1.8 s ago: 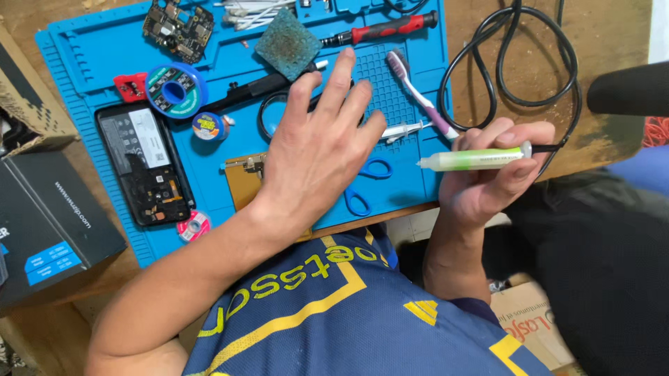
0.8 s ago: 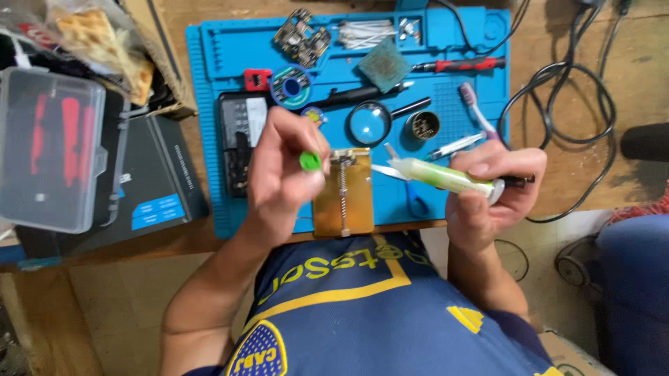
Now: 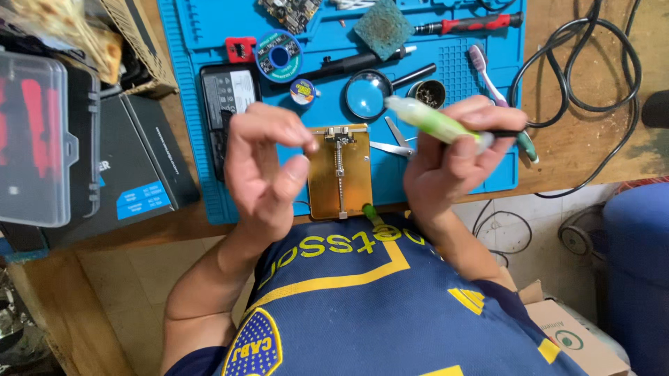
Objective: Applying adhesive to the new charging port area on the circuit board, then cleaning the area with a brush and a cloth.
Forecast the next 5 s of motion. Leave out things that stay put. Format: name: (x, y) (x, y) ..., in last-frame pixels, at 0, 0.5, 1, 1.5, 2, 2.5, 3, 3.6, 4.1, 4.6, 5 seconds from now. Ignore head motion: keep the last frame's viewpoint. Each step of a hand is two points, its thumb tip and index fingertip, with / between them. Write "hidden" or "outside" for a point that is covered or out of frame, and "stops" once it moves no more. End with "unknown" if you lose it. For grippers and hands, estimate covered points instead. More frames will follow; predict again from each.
green flux syringe tube: (439, 123) (463, 120) (454, 136) (442, 175) (430, 177) (428, 177) (427, 177) (409, 185) (354, 213) (330, 183) (267, 23)
small green cap: (370, 213) (365, 197) (361, 182) (357, 167) (359, 169) (361, 171) (365, 173) (356, 191) (314, 225) (291, 195) (220, 34)
black tweezers: (502, 134) (525, 126) (522, 135) (517, 177) (502, 180) (498, 179) (495, 175) (473, 179) (401, 205) (389, 185) hidden
left hand: (305, 165)/(298, 141) (383, 212)/(368, 210) (382, 219)/(372, 204) (372, 174)/(368, 156) (378, 170)/(364, 161) (383, 178)/(368, 161) (386, 183)/(375, 164) (352, 235)/(370, 156) (262, 302)/(340, 186) (183, 310)/(248, 213) (303, 253)/(310, 224)
right hand: (473, 144)/(475, 128) (503, 136)/(499, 119) (501, 150)/(492, 130) (484, 198)/(486, 169) (463, 196)/(470, 173) (458, 195)/(465, 173) (456, 190)/(464, 168) (436, 194)/(429, 181) (371, 219)/(368, 211) (350, 197)/(348, 185) (294, 44)/(288, 19)

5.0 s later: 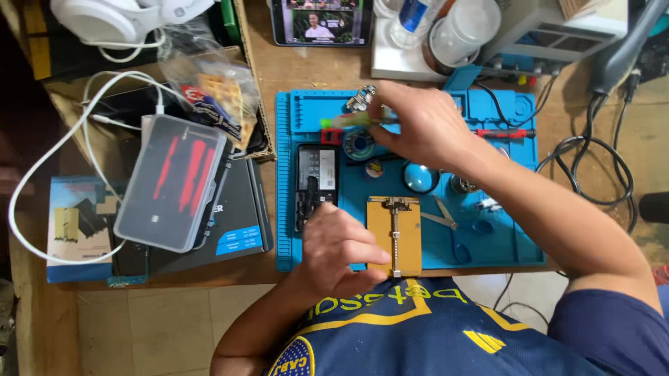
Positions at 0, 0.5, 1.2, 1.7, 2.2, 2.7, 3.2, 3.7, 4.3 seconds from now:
green flux syringe tube: (355, 119) (321, 110) (314, 107) stops
small green cap: (325, 123) (306, 132) (300, 133) stops
black tweezers: hidden hidden (512, 234) (482, 241) stops
hot air gun handpiece: (625, 47) (625, 47) hidden hidden hidden hidden (651, 30) outside (561, 248)
left hand: (390, 286)/(392, 264) (396, 266)/(394, 257) (418, 271)/(378, 255) (452, 248)/(443, 237) (468, 271)/(451, 258) (469, 302)/(425, 274) (452, 301)/(423, 291) (450, 285)/(419, 285) (499, 262)/(499, 202)
right hand: (374, 134)/(377, 119) (345, 105)/(324, 98) (517, 236)/(520, 231) (568, 258)/(578, 268) (504, 287)/(496, 290) (602, 165)/(642, 144) (605, 49)/(621, 67) (611, 136)/(637, 141) (487, 250)/(521, 203)

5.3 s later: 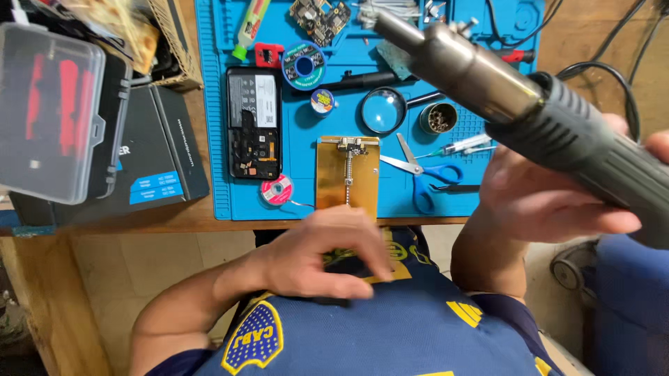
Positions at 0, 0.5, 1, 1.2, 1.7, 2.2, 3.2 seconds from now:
hot air gun handpiece: (554, 125) (558, 136) (535, 145) (520, 133) (501, 129) (494, 133) (522, 148)
left hand: (373, 296)/(385, 279) (324, 233)/(306, 232) (347, 224)/(331, 216) (348, 227)/(335, 219) (345, 231)/(327, 225) (337, 231)/(303, 232) outside
right hand: (622, 226)/(623, 169) (616, 236)/(538, 191) (586, 154)/(601, 153) (590, 203)/(603, 150) (562, 175)/(571, 133) (566, 175)/(566, 133) (597, 193)/(589, 144)

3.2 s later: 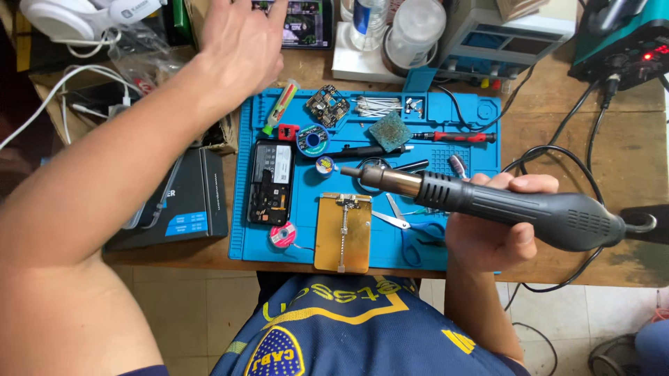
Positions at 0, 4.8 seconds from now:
left hand: (274, 54)/outside (316, 271)/(317, 265)

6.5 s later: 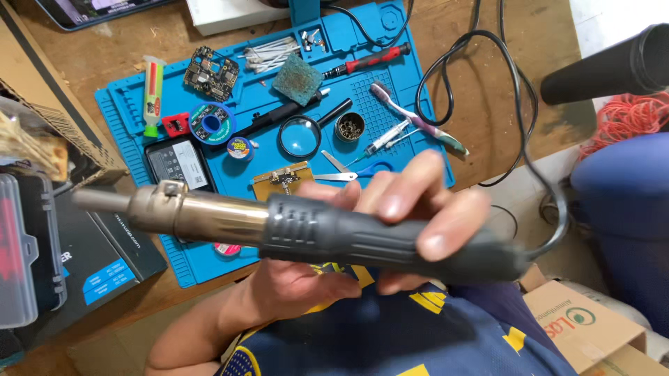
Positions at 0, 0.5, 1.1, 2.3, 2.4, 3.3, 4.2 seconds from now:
hot air gun handpiece: (314, 230) (247, 313) (188, 270) (193, 217) (190, 223) (261, 212) (354, 122)
left hand: (352, 290)/(349, 211) (280, 334)/(332, 275) (239, 318)/(270, 252) (239, 268)/(279, 203) (235, 269)/(273, 201) (285, 249)/(304, 172) (280, 321)/(293, 311)
right hand: (385, 291)/(437, 255) (377, 223)/(395, 195) (487, 76)/(466, 68) (474, 139)/(500, 90) (491, 138)/(512, 83) (409, 244)/(388, 136) (485, 128)/(437, 78)

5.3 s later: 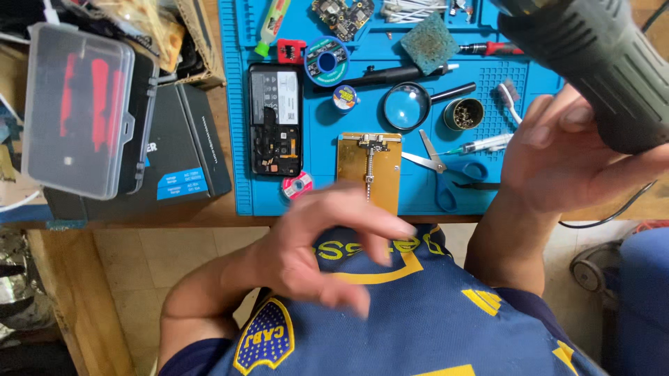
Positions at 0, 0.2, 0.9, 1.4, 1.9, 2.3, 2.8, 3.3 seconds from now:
black tweezers: (478, 186) (478, 186) (478, 186) (478, 186) (478, 186) (478, 186) (478, 186) (510, 195)
hot air gun handpiece: (575, 37) (586, 28) (616, 57) (638, 79) outside (600, 78) (600, 71) (604, 68)
left hand: (364, 295)/(398, 251) outside/(461, 309) outside/(482, 334) (381, 251)/(380, 250) (395, 216)/(389, 213) (478, 216)/(478, 198) (491, 169)/(477, 192) (504, 175)/(491, 192)
right hand: (665, 169)/(580, 125) (658, 156)/(578, 127) (630, 154)/(577, 132) outside/(613, 139) outside outside outside outside

